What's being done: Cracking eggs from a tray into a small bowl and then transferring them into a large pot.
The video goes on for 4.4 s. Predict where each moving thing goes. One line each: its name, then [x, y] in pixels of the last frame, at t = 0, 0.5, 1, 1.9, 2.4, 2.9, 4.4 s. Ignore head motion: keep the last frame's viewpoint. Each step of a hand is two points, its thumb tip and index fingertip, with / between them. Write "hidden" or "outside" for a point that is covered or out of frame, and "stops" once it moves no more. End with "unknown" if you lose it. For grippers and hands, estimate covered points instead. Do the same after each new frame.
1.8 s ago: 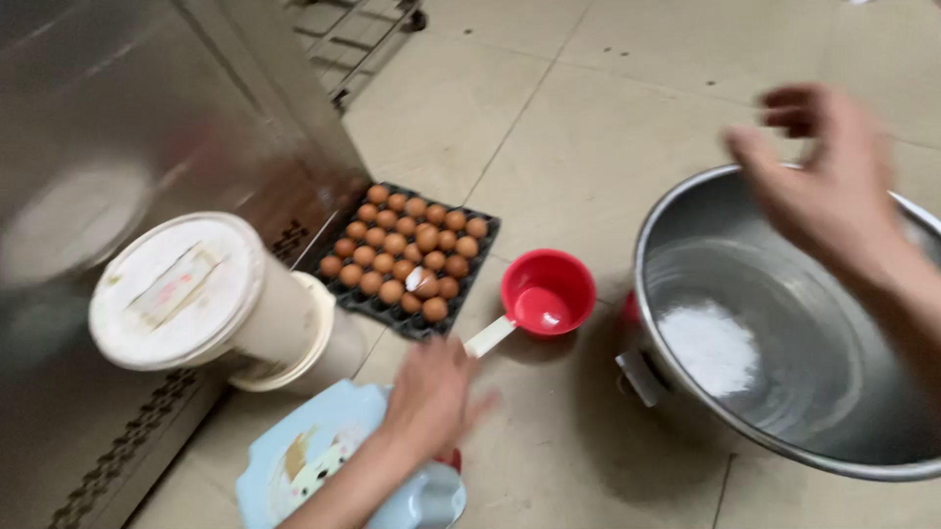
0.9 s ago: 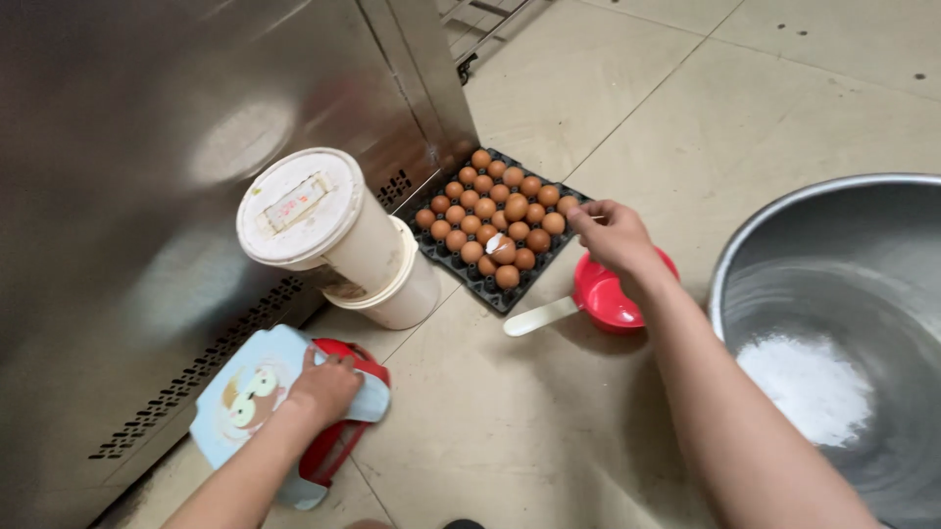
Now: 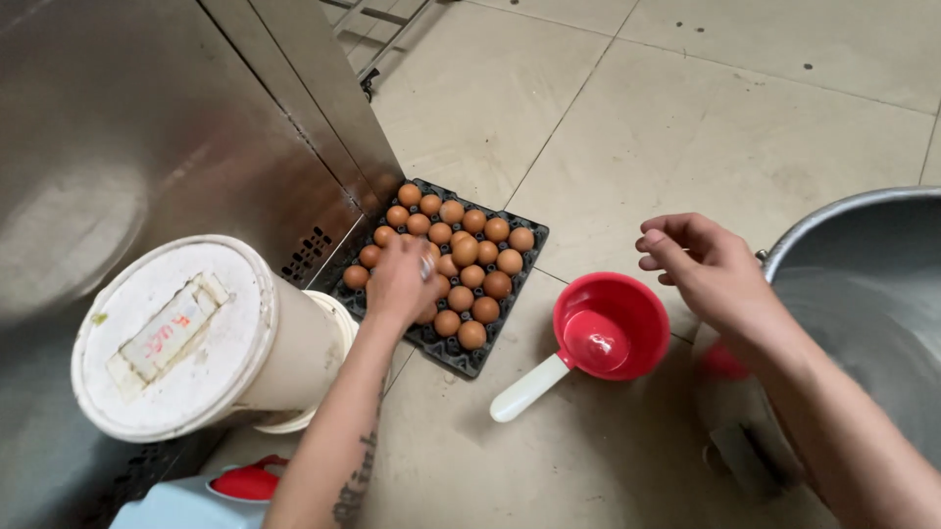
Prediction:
broken empty eggshell: [425, 264] [407, 255] [399, 261] stops
brown egg: [472, 335] [472, 335] [531, 334] [736, 330] [665, 286] [848, 357] [603, 297]
left hand: [438, 277]/[435, 253] [422, 267]/[395, 247] [476, 352]/[496, 341] [780, 369]/[797, 317] [704, 308]/[711, 272] [886, 392]/outside [614, 283]/[635, 284]
right hand: [654, 232]/[645, 230] [614, 293]/[618, 279] [658, 280]/[650, 263] [893, 273]/[866, 270] [835, 427]/[841, 412] [840, 423]/[848, 394] [641, 318]/[642, 270]

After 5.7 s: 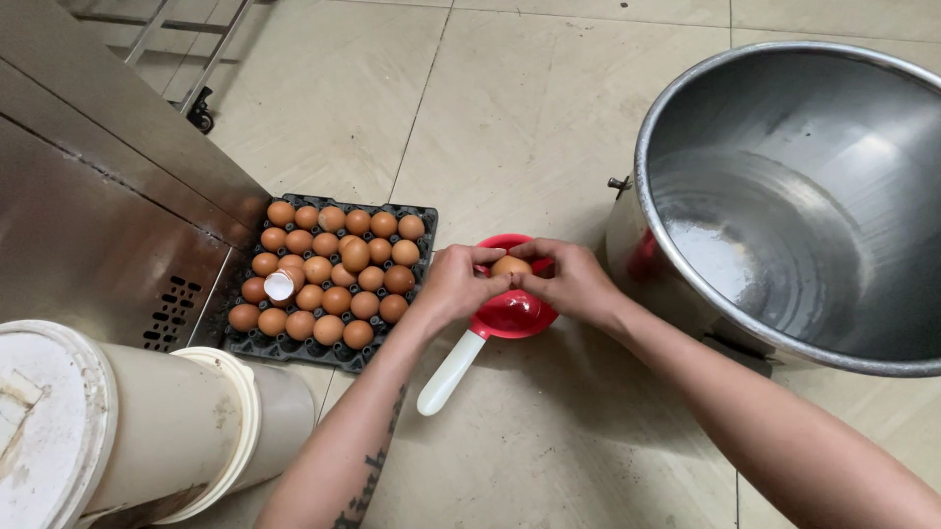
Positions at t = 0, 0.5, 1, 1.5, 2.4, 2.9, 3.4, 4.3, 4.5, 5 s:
brown egg: [510, 270] [507, 272] [514, 265] [521, 258] [506, 263] [495, 265] [376, 331] [385, 338] stops
brown egg: [398, 279] [398, 279] [398, 279] [398, 279] [398, 279] [398, 279] [398, 279] [413, 252] [496, 229] [712, 250]
left hand: [516, 279]/[504, 253] [511, 284]/[506, 255] [489, 272]/[495, 251] [478, 283]/[498, 250] [493, 277]/[485, 238] [496, 282]/[484, 249] [383, 343]/[368, 306] [432, 260]/[412, 232] [508, 240]/[499, 198] [700, 291]/[746, 254]
right hand: [516, 281]/[514, 254] [516, 281]/[513, 255] [533, 287]/[518, 255] [543, 277]/[521, 243] [541, 272]/[529, 248] [518, 277]/[502, 253] [498, 269]/[492, 252] [537, 257]/[526, 246] [529, 270]/[518, 259] [601, 266]/[576, 254]

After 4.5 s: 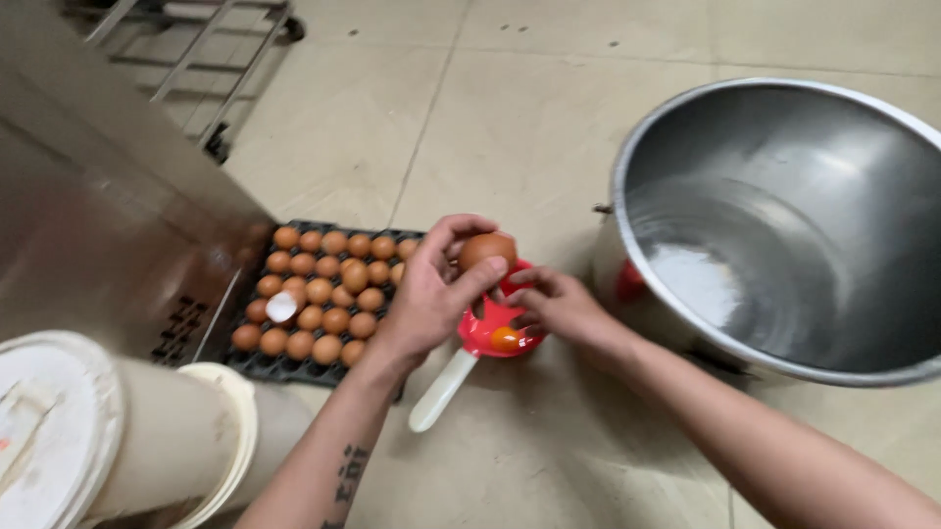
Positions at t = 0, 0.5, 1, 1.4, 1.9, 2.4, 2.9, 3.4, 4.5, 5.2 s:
brown egg: [487, 254] [694, 276] [701, 266] [546, 265] [495, 288] [495, 294] [499, 292] [495, 294] [491, 274] [501, 286]
left hand: [498, 265]/[489, 226] [677, 314]/[716, 278] [677, 309]/[715, 273] [549, 262]/[555, 232] [487, 280]/[491, 267] [505, 302]/[495, 276] [497, 303]/[490, 274] [497, 302]/[488, 273] [463, 292]/[486, 247] [480, 308]/[481, 262]
right hand: [523, 294]/[513, 283] [594, 290]/[570, 278] [587, 294]/[572, 276] [550, 281]/[541, 269] [500, 296]/[489, 270] [503, 306]/[498, 276] [503, 302]/[507, 275] [499, 303]/[504, 275] [518, 302]/[495, 257] [537, 298]/[523, 271]

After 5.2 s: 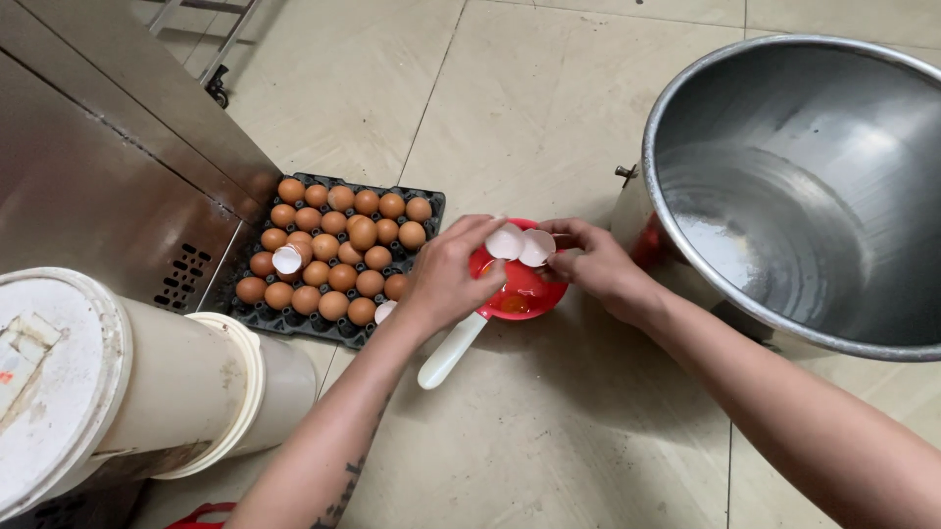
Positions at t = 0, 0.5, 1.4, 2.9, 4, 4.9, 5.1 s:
brown egg: [520, 244] [410, 243] [396, 310] stops
brown egg: [412, 234] [412, 234] [412, 234] [709, 218] [737, 202] [520, 253] [523, 252]
left hand: [500, 264]/[503, 218] [425, 265]/[420, 221] [370, 258]/[366, 238] [705, 240]/[741, 181] [713, 246]/[765, 203] [511, 235]/[519, 233] [522, 252]/[513, 229]
right hand: [555, 259]/[540, 232] [540, 263]/[520, 222] [542, 246]/[538, 224] [585, 236]/[568, 215] [582, 262]/[568, 243] [529, 259]/[513, 229] [527, 257]/[520, 232]

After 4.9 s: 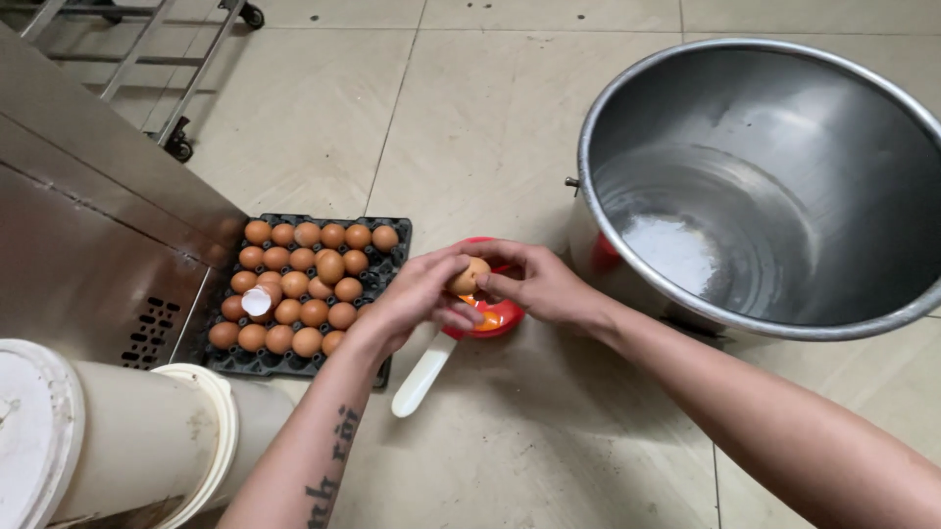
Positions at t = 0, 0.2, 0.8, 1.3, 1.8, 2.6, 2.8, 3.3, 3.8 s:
brown egg: [469, 275] [473, 273] [473, 274] [473, 274] [477, 267] [489, 263] [483, 270] [477, 266] [342, 306]
left hand: [461, 258]/[472, 254] [473, 273]/[465, 251] [477, 286]/[467, 258] [473, 284]/[466, 256] [457, 280]/[464, 253] [453, 281]/[470, 250] [454, 289]/[468, 248] [480, 285]/[469, 242] [359, 316]/[342, 279]
right hand: [479, 280]/[463, 252] [478, 277]/[471, 253] [479, 283]/[482, 256] [483, 285]/[483, 257] [490, 287]/[484, 257] [505, 280]/[488, 241] [512, 276]/[496, 245] [502, 274]/[485, 251] [492, 278]/[478, 252]

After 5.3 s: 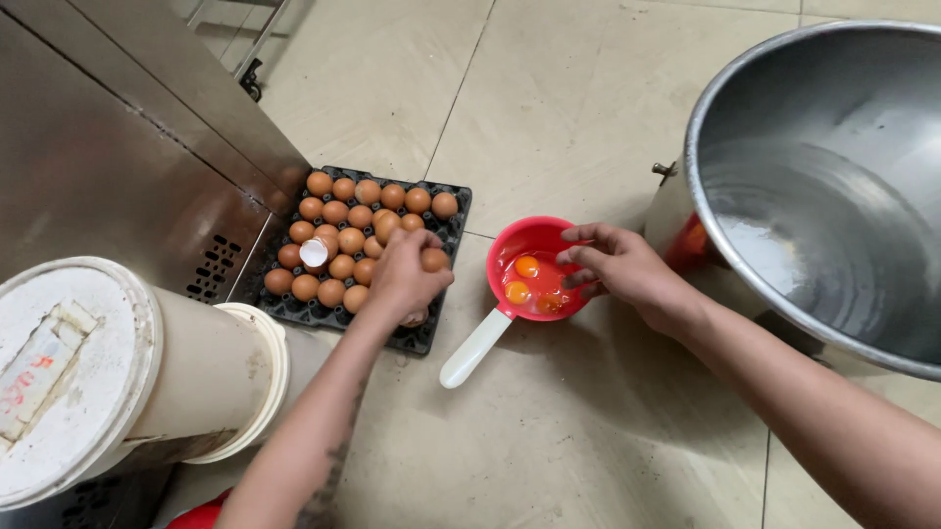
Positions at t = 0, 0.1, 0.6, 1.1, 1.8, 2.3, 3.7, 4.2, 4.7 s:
brown egg: [432, 260] [450, 253] [703, 228] [773, 236] [776, 219] [573, 242] [541, 256] stops
left hand: [443, 271]/[433, 251] [463, 267]/[451, 238] [718, 247]/[740, 181] [751, 276]/[806, 242] [758, 268]/[814, 230] [580, 231]/[591, 216] [543, 267]/[537, 238] [541, 264]/[541, 237] [540, 259]/[538, 231]
right hand: [578, 252]/[565, 240] [578, 251]/[564, 239] [590, 268]/[582, 242] [633, 257]/[615, 241] [637, 262]/[621, 239] [590, 242]/[578, 230] [544, 265]/[547, 238] [546, 261]/[551, 240] [546, 257]/[553, 235]

